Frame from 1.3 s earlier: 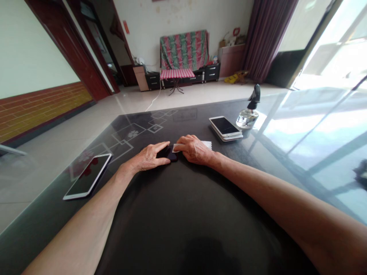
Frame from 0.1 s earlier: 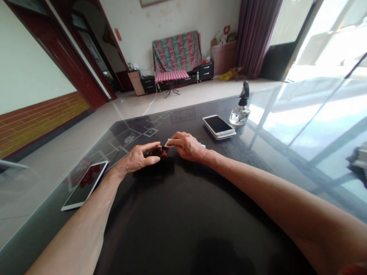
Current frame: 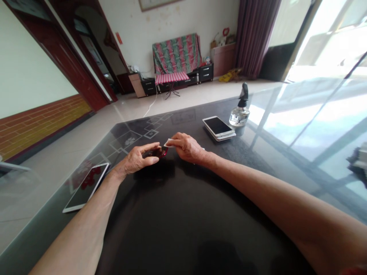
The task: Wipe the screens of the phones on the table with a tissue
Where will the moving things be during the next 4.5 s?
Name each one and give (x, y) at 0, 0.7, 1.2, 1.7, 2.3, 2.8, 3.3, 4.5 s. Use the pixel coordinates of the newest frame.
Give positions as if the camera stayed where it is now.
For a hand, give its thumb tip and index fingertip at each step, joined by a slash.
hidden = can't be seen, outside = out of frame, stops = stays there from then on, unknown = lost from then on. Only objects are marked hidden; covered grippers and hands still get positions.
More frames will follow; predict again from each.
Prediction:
black phone with red edges: (155, 154) (154, 152) (153, 150) (151, 149) (152, 150) (153, 151) (160, 154) (161, 161)
white tissue: (167, 144) (169, 143) (188, 165) (187, 169) (187, 170) (187, 171) (190, 170) (200, 166)
left hand: (159, 159)/(159, 143) (157, 158)/(158, 142) (155, 156)/(157, 140) (156, 155)/(157, 139) (157, 156)/(157, 139) (158, 157)/(156, 140) (163, 162)/(161, 143) (154, 170)/(159, 147)
right hand: (178, 145)/(166, 146) (176, 147)/(164, 145) (175, 143)/(164, 141) (174, 145)/(163, 142) (175, 145)/(163, 142) (173, 150)/(161, 148) (177, 149)/(167, 147) (167, 164)/(163, 151)

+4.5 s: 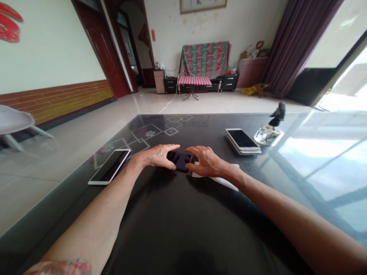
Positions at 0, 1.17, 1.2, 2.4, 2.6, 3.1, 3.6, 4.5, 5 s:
black phone with red edges: (179, 160) (197, 140) (200, 138) (237, 135) (238, 136) stops
white-framed phone: (110, 166) (110, 166) (110, 166) (110, 166) (110, 166) (110, 166) (114, 164) (148, 159) (176, 160)
left hand: (173, 167)/(180, 146) (187, 141)/(183, 132) (190, 138)/(186, 130) (236, 131)/(232, 124) (237, 130)/(232, 123) (169, 137)/(171, 127) (120, 175)/(110, 155) (147, 173)/(148, 152) (179, 170)/(177, 150)
right hand: (187, 164)/(184, 151) (206, 147)/(210, 141) (208, 145)/(213, 139) (238, 147)/(248, 135) (235, 147)/(247, 135) (211, 143)/(210, 139) (133, 155)/(128, 146) (165, 149)/(159, 147) (193, 153)/(190, 149)

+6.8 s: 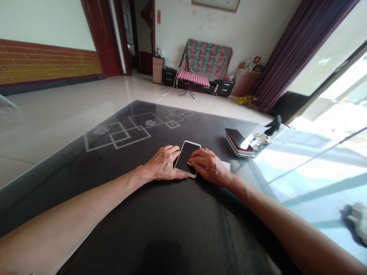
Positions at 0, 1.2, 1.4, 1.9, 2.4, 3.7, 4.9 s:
white-framed phone: (187, 158) (186, 161) (188, 161) (189, 160) (190, 160) (192, 160) (195, 159)
white tissue: (225, 166) (215, 160) (214, 159) (210, 155) (217, 171) (217, 152) (212, 148)
right hand: (192, 164)/(188, 163) (186, 152)/(183, 153) (187, 151)/(184, 152) (186, 143)/(185, 147) (194, 157)/(189, 156) (193, 149)/(188, 150) (189, 142)/(187, 144)

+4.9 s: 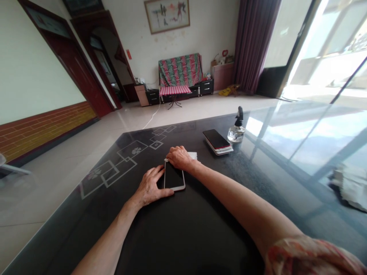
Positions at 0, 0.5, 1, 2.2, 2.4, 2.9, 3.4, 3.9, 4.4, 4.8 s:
white tissue: (193, 156) (197, 169) (193, 164) (192, 165) (199, 162) (199, 181) (200, 183) (200, 187) (198, 170) (200, 183)
left hand: (172, 191)/(167, 169) (171, 192)/(165, 172) (171, 191)/(164, 168) (165, 194)/(166, 170) (165, 194)/(166, 170) (167, 195)/(166, 170) (169, 192)/(166, 170) stops
right hand: (169, 159)/(169, 160) (169, 180)/(169, 180) (168, 169)/(166, 170) (173, 185)/(166, 191) (182, 181)/(175, 187) (182, 184)/(176, 189) (184, 183)/(178, 188) (178, 184)/(175, 188) (171, 184)/(169, 187) (173, 175)/(171, 178)

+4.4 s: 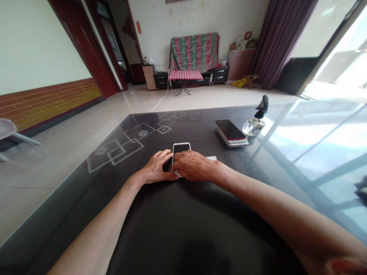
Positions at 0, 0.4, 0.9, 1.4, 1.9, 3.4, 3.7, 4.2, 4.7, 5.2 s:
white tissue: (210, 159) (210, 173) (209, 155) (206, 154) (208, 155) (208, 173) (213, 152) (209, 173) (210, 171) (209, 167)
right hand: (180, 170)/(177, 172) (182, 162)/(179, 164) (179, 161)/(175, 163) (176, 155)/(173, 155) (178, 161)/(173, 163) (182, 164)/(179, 164) (182, 151)/(183, 153) (186, 165)/(183, 165) (188, 163)/(186, 163) (186, 152)/(187, 152)

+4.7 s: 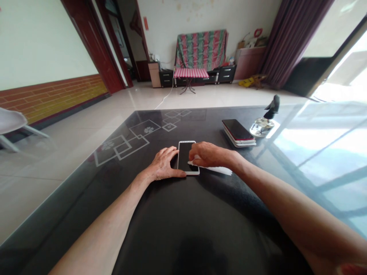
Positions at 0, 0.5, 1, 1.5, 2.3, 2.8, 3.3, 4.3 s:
white tissue: (217, 170) (215, 165) (218, 173) (221, 149) (221, 150) (218, 150) (217, 152) (216, 161)
right hand: (194, 161)/(192, 161) (193, 150)/(193, 150) (192, 160)/(190, 161) (190, 150)/(188, 150) (193, 148)/(186, 148) (195, 140)/(191, 140) (193, 142)/(189, 143) (188, 152)/(184, 153)

